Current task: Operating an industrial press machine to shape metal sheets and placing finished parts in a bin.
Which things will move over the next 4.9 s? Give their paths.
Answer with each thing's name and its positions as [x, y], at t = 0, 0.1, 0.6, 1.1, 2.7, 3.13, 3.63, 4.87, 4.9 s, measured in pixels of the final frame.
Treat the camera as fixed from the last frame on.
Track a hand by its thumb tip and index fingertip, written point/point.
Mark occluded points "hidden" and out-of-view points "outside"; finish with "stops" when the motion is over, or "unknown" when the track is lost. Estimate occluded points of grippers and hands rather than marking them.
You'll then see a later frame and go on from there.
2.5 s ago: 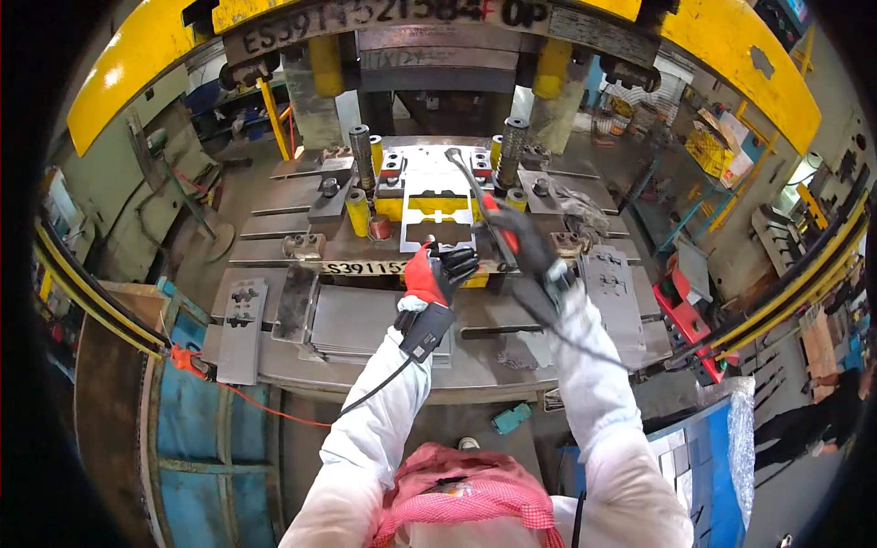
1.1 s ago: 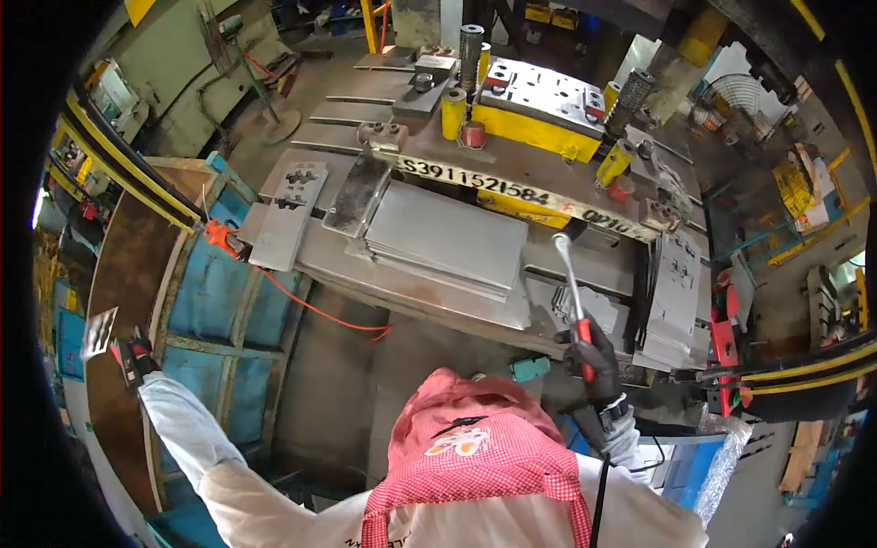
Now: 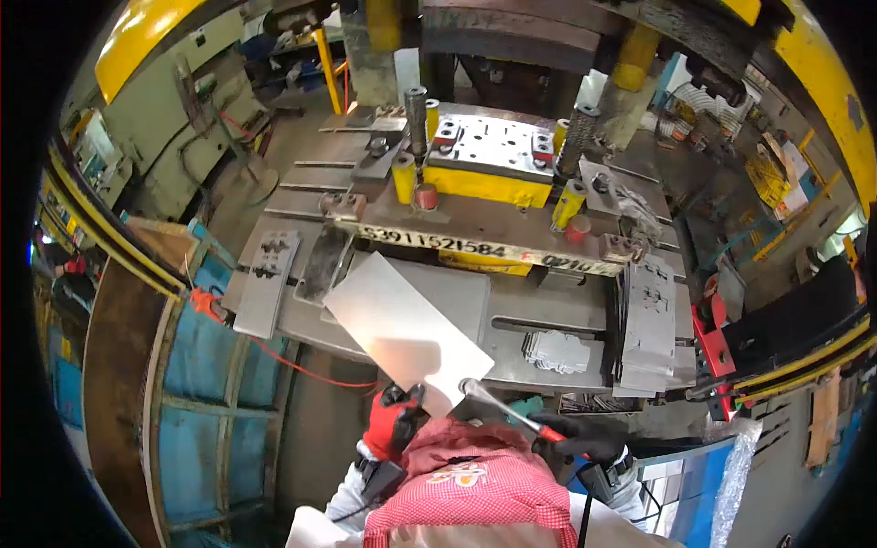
red-handled magnetic pickup tool: [528, 423] [530, 423] [547, 298] [521, 289] [549, 287] [556, 281] stops
rectangular metal sheet: [407, 333] [411, 310] [499, 180] [487, 177] [483, 175] [483, 177] [495, 176] [483, 178] [481, 179]
left hand: [420, 400]/[420, 387] [417, 387]/[418, 379] [459, 221]/[460, 214] [449, 225]/[454, 197] [429, 243]/[456, 243] [438, 212]/[459, 217] [444, 213]/[468, 221] [469, 217]/[496, 225] [468, 217]/[495, 224]
right hand: [556, 447]/[535, 416] [563, 453]/[541, 417] [573, 348]/[549, 319] [543, 329]/[524, 303] [568, 320]/[552, 300] [588, 310]/[566, 290] [598, 308]/[572, 291] stops

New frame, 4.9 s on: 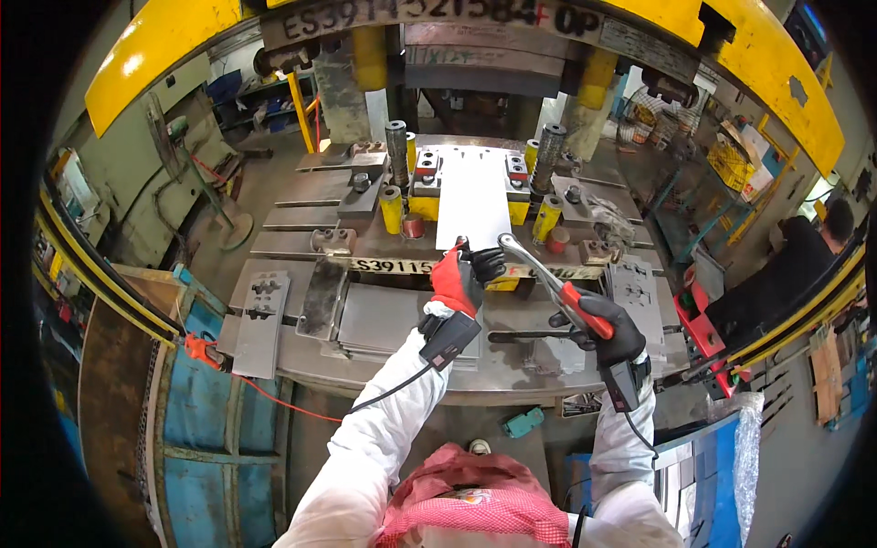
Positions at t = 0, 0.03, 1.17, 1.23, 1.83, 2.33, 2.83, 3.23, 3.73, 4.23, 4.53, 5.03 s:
red-handled magnetic pickup tool: [555, 284] [553, 283] [587, 304] [592, 330] [556, 423] [559, 423] [561, 409] [525, 209] [588, 328] [597, 391] [590, 385] [586, 389]
rectangular metal sheet: [473, 200] [471, 201] [473, 201] [475, 199] [473, 198] [475, 213] [475, 201] [472, 200] [474, 208] [472, 195] [474, 181] [471, 179]
small stamped metal part: hidden hidden hidden hidden hidden hidden [477, 163] [477, 163] [545, 265] [556, 353] stops
left hand: [459, 239]/[484, 244] [458, 239]/[484, 244] [459, 237]/[491, 244] [458, 237]/[489, 243] [457, 237]/[487, 242] [455, 240]/[475, 238] [452, 234]/[479, 239] [454, 238]/[485, 242] [452, 253]/[479, 264] [454, 243]/[480, 251] [456, 213]/[482, 222] [450, 211]/[478, 214]
right hand: [588, 301]/[564, 295] [588, 300]/[564, 294] [604, 345]/[587, 319] [599, 375]/[590, 347] [567, 458]/[559, 440] [566, 459]/[560, 438] [567, 448]/[563, 418] [537, 232]/[526, 221] [592, 371]/[591, 334] [594, 428]/[589, 418] [594, 421]/[588, 407] [588, 429]/[580, 416]

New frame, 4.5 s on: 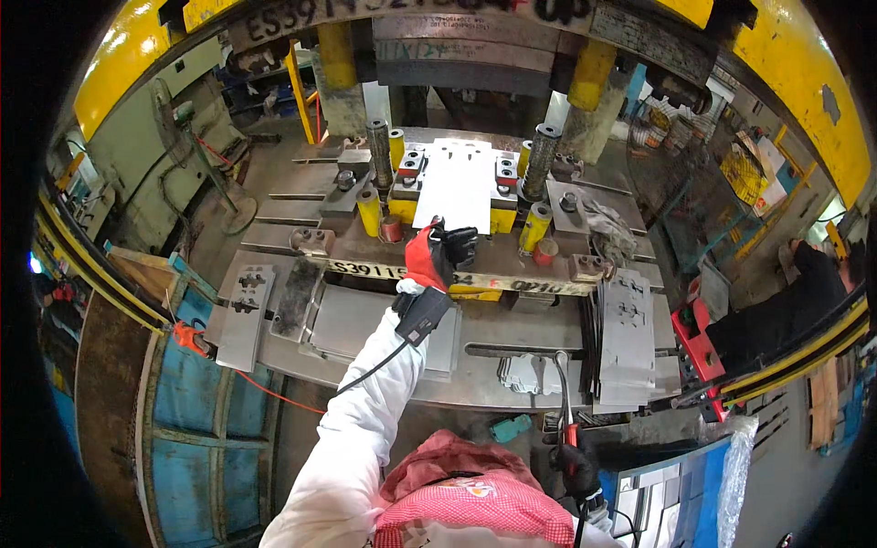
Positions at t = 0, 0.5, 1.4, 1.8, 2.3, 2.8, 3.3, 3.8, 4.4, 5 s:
red-handled magnetic pickup tool: [567, 408] [563, 412] [531, 433] [526, 439] [527, 443] [529, 442] [522, 444] [518, 311] [542, 255] [567, 414]
small stamped metal part: hidden hidden hidden hidden hidden hidden hidden [448, 173] [496, 174] [529, 372]
left hand: [436, 217]/[465, 228] [433, 214]/[463, 218] [290, 381]/[263, 367] [312, 394]/[293, 364] [309, 393]/[292, 364] [307, 392]/[291, 361] [305, 389]/[290, 362] [306, 387]/[292, 361] [394, 321]/[371, 290] [455, 224]/[458, 220]
right hand: [566, 447]/[564, 430] [560, 455]/[555, 439] [527, 473]/[524, 455] [520, 479]/[520, 459] [520, 483]/[520, 465] [522, 482]/[520, 464] [517, 485]/[517, 463] [525, 357]/[521, 321] [551, 307]/[546, 268] [566, 453]/[568, 428]

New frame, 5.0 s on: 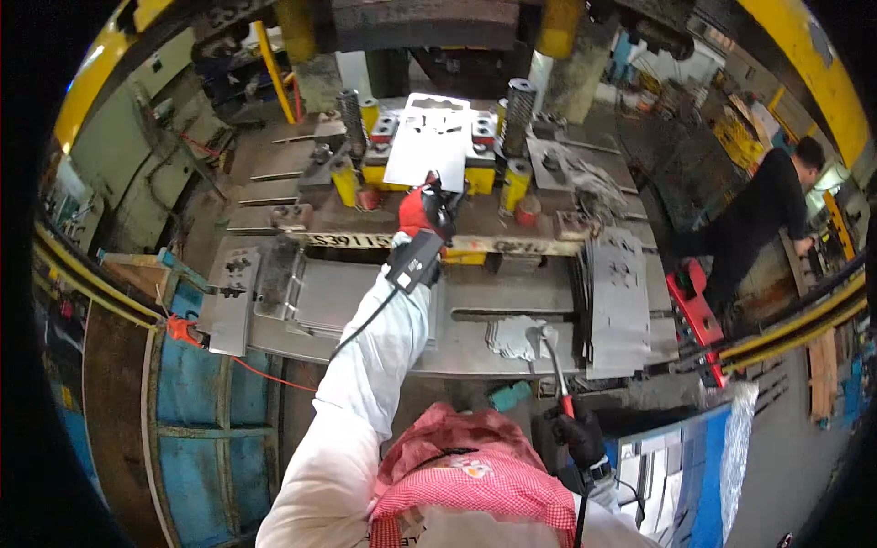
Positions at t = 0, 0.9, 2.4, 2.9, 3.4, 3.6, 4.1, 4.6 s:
red-handled magnetic pickup tool: [560, 379] [469, 370] [519, 232] [525, 424] [535, 428] [534, 429] [533, 429] [527, 407]
rectangular metal sheet: [429, 144] [404, 325] [426, 162] [429, 163] [428, 162] [431, 162] [434, 177] [435, 164]
left hand: [437, 186]/[441, 182] [374, 217]/[388, 210] [429, 208]/[454, 207] [432, 205]/[457, 205] stops
right hand: [560, 420]/[562, 394] [499, 425]/[491, 374] [522, 277]/[523, 244] [520, 459]/[521, 442] [528, 464]/[528, 448] [529, 462]/[529, 447] [526, 468]/[527, 444] [517, 446]/[528, 410]

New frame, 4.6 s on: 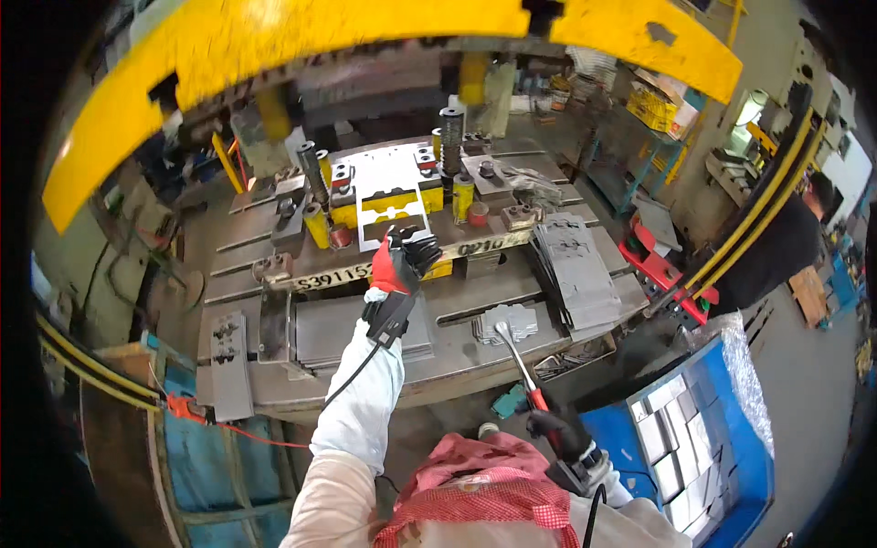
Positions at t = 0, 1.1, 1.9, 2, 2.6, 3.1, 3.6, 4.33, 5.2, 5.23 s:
red-handled magnetic pickup tool: [529, 379] [542, 337] [491, 330] [484, 343] [459, 331] [481, 364] [497, 335] [462, 271] stops
rectangular metal sheet: [389, 195] [344, 246] hidden hidden hidden hidden hidden hidden hidden hidden
rectangular metal sheet: [340, 329] [340, 329] [340, 329] [340, 329] [340, 329] [361, 346] [395, 234] [387, 194] [381, 197] [380, 197]
small stamped metal part: [384, 163] [491, 291] [499, 309] [500, 311] [505, 323] stops
left hand: [392, 228]/[416, 227] [336, 338]/[331, 328] [167, 533]/[155, 532] [163, 519]/[149, 516] [366, 425]/[352, 418] [412, 396]/[405, 376] [379, 294]/[381, 274] [374, 251]/[372, 222] [389, 235]/[412, 238] [389, 235]/[413, 236]
right hand: [534, 415]/[531, 383] [558, 368]/[549, 341] [509, 360]/[501, 347] [508, 371]/[497, 356] [479, 358]/[468, 336] [515, 396]/[499, 365] [528, 376]/[506, 339] [488, 297]/[471, 285] stops

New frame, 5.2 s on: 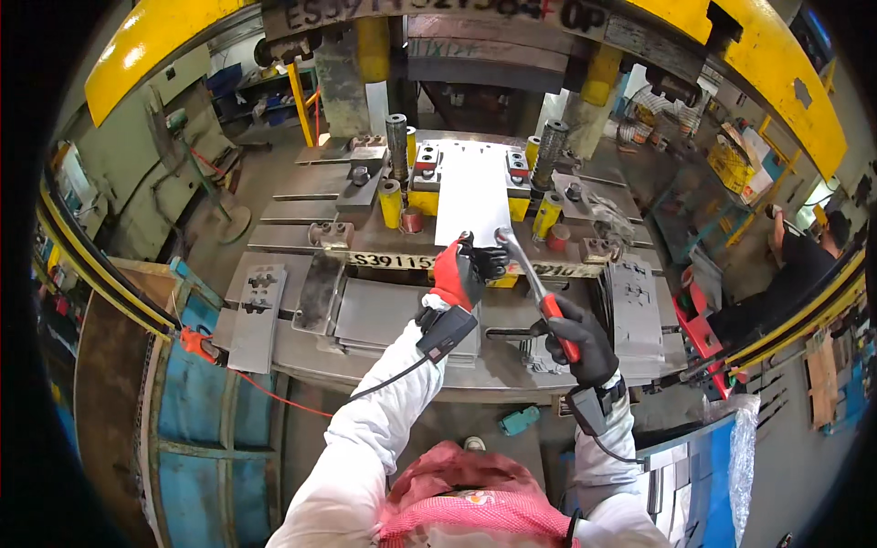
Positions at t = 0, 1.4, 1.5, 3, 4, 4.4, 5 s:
red-handled magnetic pickup tool: [537, 292] [566, 426] [566, 426] [567, 422] [592, 348] [581, 395] [573, 403]
rectangular metal sheet: [474, 195] [471, 194] [472, 194] [474, 195] [471, 196] [472, 177] [478, 174]
small stamped metal part: hidden hidden hidden [478, 156] [560, 276] [554, 350] [555, 350]
left hand: [466, 233]/[490, 241] [458, 231]/[484, 232] [459, 231]/[485, 233] [460, 230]/[476, 230] [455, 239]/[479, 247] [456, 209]/[477, 210] [455, 198]/[478, 202]
right hand: [557, 322]/[542, 303] [574, 457]/[564, 442] [574, 456]/[563, 442] [574, 455]/[564, 432] [592, 386]/[594, 353] [582, 426]/[583, 405] [576, 433]/[570, 421]

